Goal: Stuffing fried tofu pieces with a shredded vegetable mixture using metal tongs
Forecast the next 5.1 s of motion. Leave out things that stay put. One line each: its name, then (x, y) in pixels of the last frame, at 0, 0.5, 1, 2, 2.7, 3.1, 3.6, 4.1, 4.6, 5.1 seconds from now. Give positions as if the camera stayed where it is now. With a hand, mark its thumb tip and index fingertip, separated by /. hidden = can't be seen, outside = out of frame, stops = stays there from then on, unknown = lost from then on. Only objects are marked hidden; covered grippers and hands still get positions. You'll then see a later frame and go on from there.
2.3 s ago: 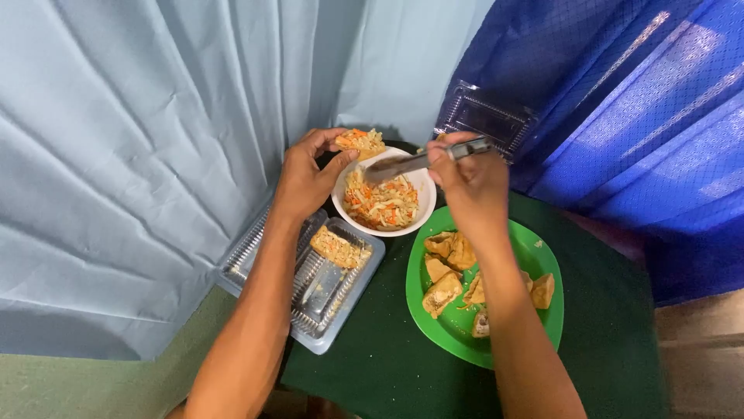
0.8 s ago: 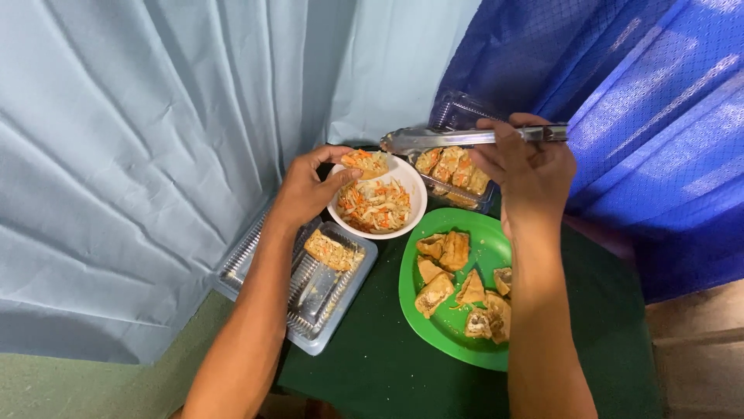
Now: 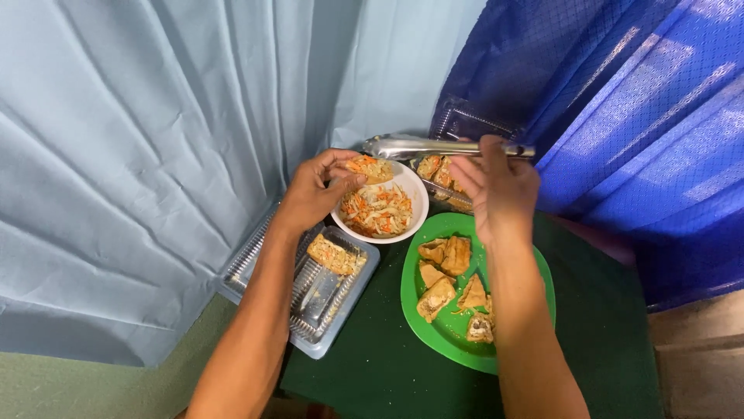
metal tongs: (448, 148) (426, 161) (449, 152) (432, 159) (430, 164) (443, 164) (457, 152) (447, 157) (447, 168) (394, 190)
vegetable-stuffed fried tofu piece: (370, 169) (363, 173) (367, 174) (363, 175) (362, 173) (360, 169) (361, 170) (363, 170) (348, 159) (344, 158)
left hand: (364, 181)/(359, 158) (366, 189)/(358, 153) (367, 188)/(363, 157) (369, 188)/(359, 158) (368, 188)/(359, 159) (362, 186)/(356, 157) (361, 186)/(355, 156) (363, 185)/(356, 155) (352, 172)/(342, 147) (349, 171)/(338, 149)
right hand: (493, 141)/(487, 147) (463, 143)/(463, 161) (494, 135)/(487, 154) (468, 137)/(471, 152) (463, 143)/(468, 162) (479, 145)/(481, 162) (496, 136)/(497, 144) (487, 138)/(486, 156) (462, 158)/(477, 150) (404, 175)/(419, 175)

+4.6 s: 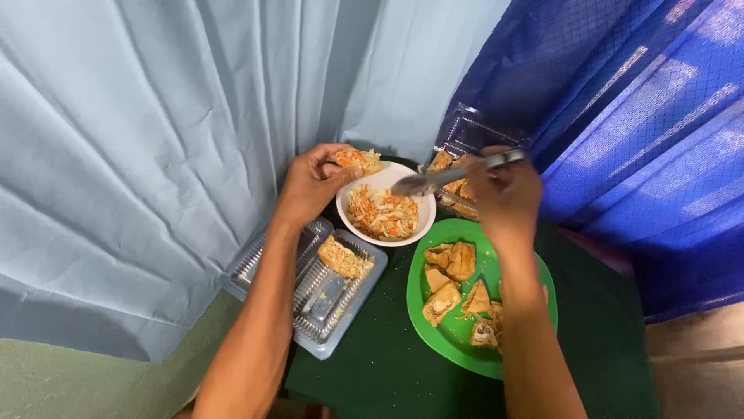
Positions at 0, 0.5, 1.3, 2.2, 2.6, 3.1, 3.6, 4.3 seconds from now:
metal tongs: (457, 173) (404, 193) (416, 217) (428, 229) stops
vegetable-stuffed fried tofu piece: (358, 161) (355, 160) (367, 171) (332, 297) (333, 298) (331, 295) (338, 295) (338, 295)
left hand: (361, 174)/(351, 149) (359, 173)/(348, 150) (366, 188)/(362, 160) (324, 318)/(322, 287) (325, 312)/(318, 274) (323, 315)/(314, 272) (355, 387)/(339, 365) (453, 342)/(466, 334)
right hand: (473, 164)/(487, 157) (415, 179)/(428, 180) (422, 236)/(440, 223) (367, 310)/(362, 304) (351, 320)/(347, 308) (348, 316)/(346, 304) (405, 291)/(402, 293) (517, 294)/(513, 288)

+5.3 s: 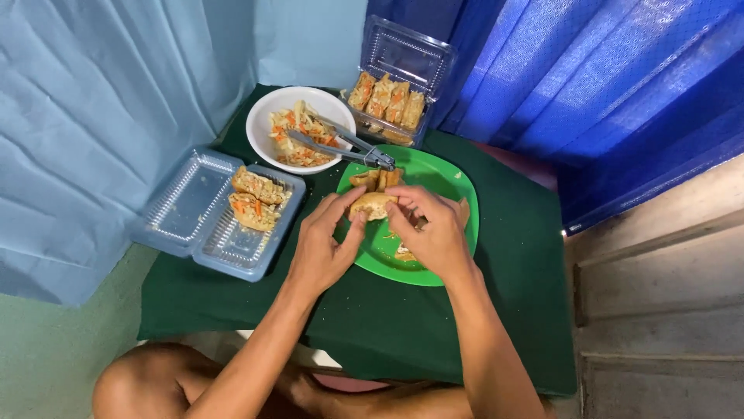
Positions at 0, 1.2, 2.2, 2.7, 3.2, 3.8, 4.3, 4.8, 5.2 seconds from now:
fried tofu piece: (373, 206) (366, 211) (345, 199) (346, 205) (351, 208) (346, 207) (345, 204) (355, 210) (367, 227)
fried tofu piece: (391, 178) (391, 178) (391, 178) (387, 190) (429, 192) (434, 177) (436, 180) stops
fried tofu piece: (463, 212) hidden (446, 217) (446, 216) (445, 214) (445, 214) (451, 204) (428, 193) (392, 210)
left hand: (362, 215)/(367, 186) (375, 242)/(363, 210) (357, 215)/(343, 189) (357, 216)/(343, 192) (363, 220)/(349, 194) (358, 216)/(346, 194) (355, 212)/(344, 190) (361, 218)/(354, 190) (387, 238)/(372, 198)
right hand: (385, 207)/(388, 196) (429, 180)/(437, 212) (437, 224)/(437, 208) (396, 191)/(404, 183) (437, 195)/(436, 173) (447, 181)/(450, 167) (457, 197)/(450, 186) (439, 182)/(441, 168) (403, 205)/(401, 188)

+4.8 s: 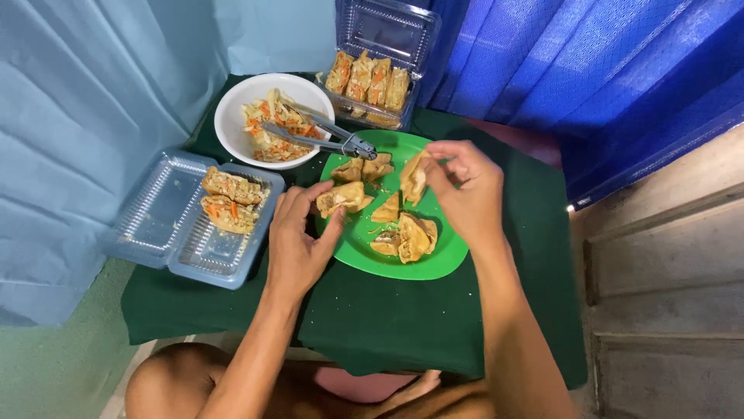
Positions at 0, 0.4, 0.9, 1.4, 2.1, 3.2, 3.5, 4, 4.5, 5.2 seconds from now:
metal tongs: (321, 134) (321, 134) (321, 134) (321, 134) (264, 105) (283, 68) stops
fried tofu piece: (341, 199) (355, 215) stops
fried tofu piece: (414, 177) (374, 199) (352, 212) (345, 210) (158, 66) (364, 113) (374, 125) (385, 129) (386, 134) (406, 133)
left hand: (341, 209)/(331, 179) (369, 230)/(349, 187) (338, 211)/(335, 185) (354, 224)/(336, 185) (189, 84)/(161, 62) (364, 138)/(376, 92) (380, 141)/(378, 103) (375, 136)/(383, 106) (370, 128)/(380, 121) (396, 160)/(388, 102)
right hand: (426, 165)/(427, 149) (386, 192)/(383, 174) (371, 205)/(367, 192) (374, 202)/(368, 190) (289, 103)/(308, 85) (387, 125)/(390, 107) (385, 132)/(393, 137) (396, 132)/(398, 121) (397, 131)/(406, 139) (419, 129)/(420, 143)

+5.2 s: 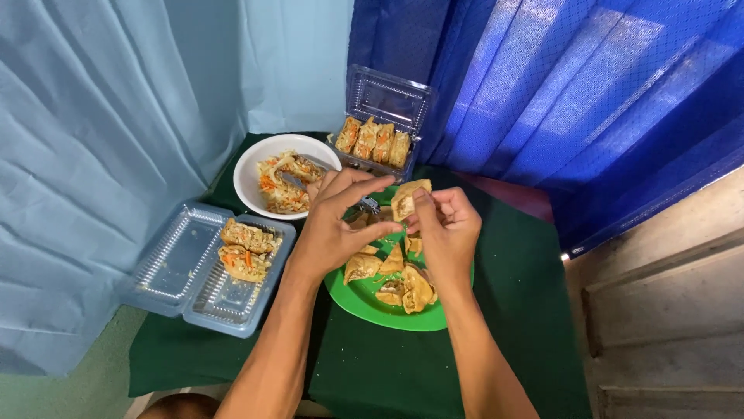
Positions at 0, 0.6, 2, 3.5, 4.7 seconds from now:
metal tongs: (330, 185) (330, 185) (330, 185) (215, 142) (237, 160)
fried tofu piece: (409, 199) (395, 201) (389, 207) (210, 135) (219, 155)
left hand: (402, 226)/(394, 178) (389, 211)/(386, 183) (376, 196)/(385, 189) (223, 140)/(215, 131) (210, 142)/(216, 133)
right hand: (420, 194)/(421, 206) (404, 198)/(405, 191) (397, 203)/(403, 196) (307, 146)/(320, 132) (313, 146)/(329, 144)

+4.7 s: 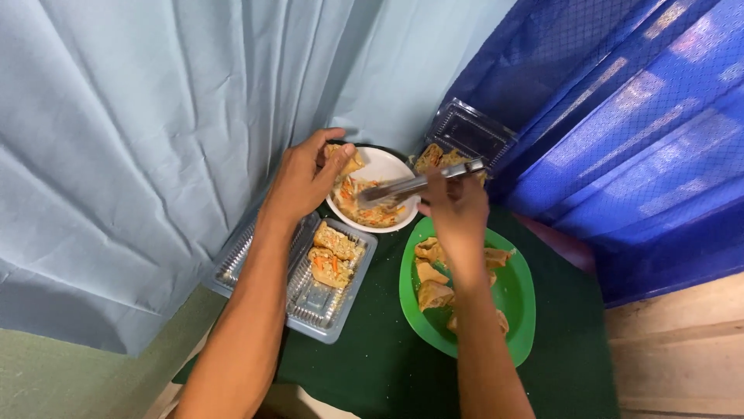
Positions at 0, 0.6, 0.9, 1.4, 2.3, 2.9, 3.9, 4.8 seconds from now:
metal tongs: (421, 183) (437, 186) (444, 171) (432, 165) (470, 172) (457, 166) (436, 179) (452, 167)
left hand: (347, 147)/(343, 137) (358, 163)/(346, 142) (355, 157)/(345, 142) (338, 150)/(349, 140) (357, 175)/(350, 142) (357, 181)/(356, 149) (352, 174)/(345, 145) (345, 179)/(347, 151)
right hand: (436, 171)/(439, 170) (439, 181)/(444, 178) (457, 162)/(464, 157) (445, 157)/(449, 153) (487, 167)/(485, 164) (490, 167)/(489, 162) (441, 176)/(449, 176) (473, 163)/(478, 158)

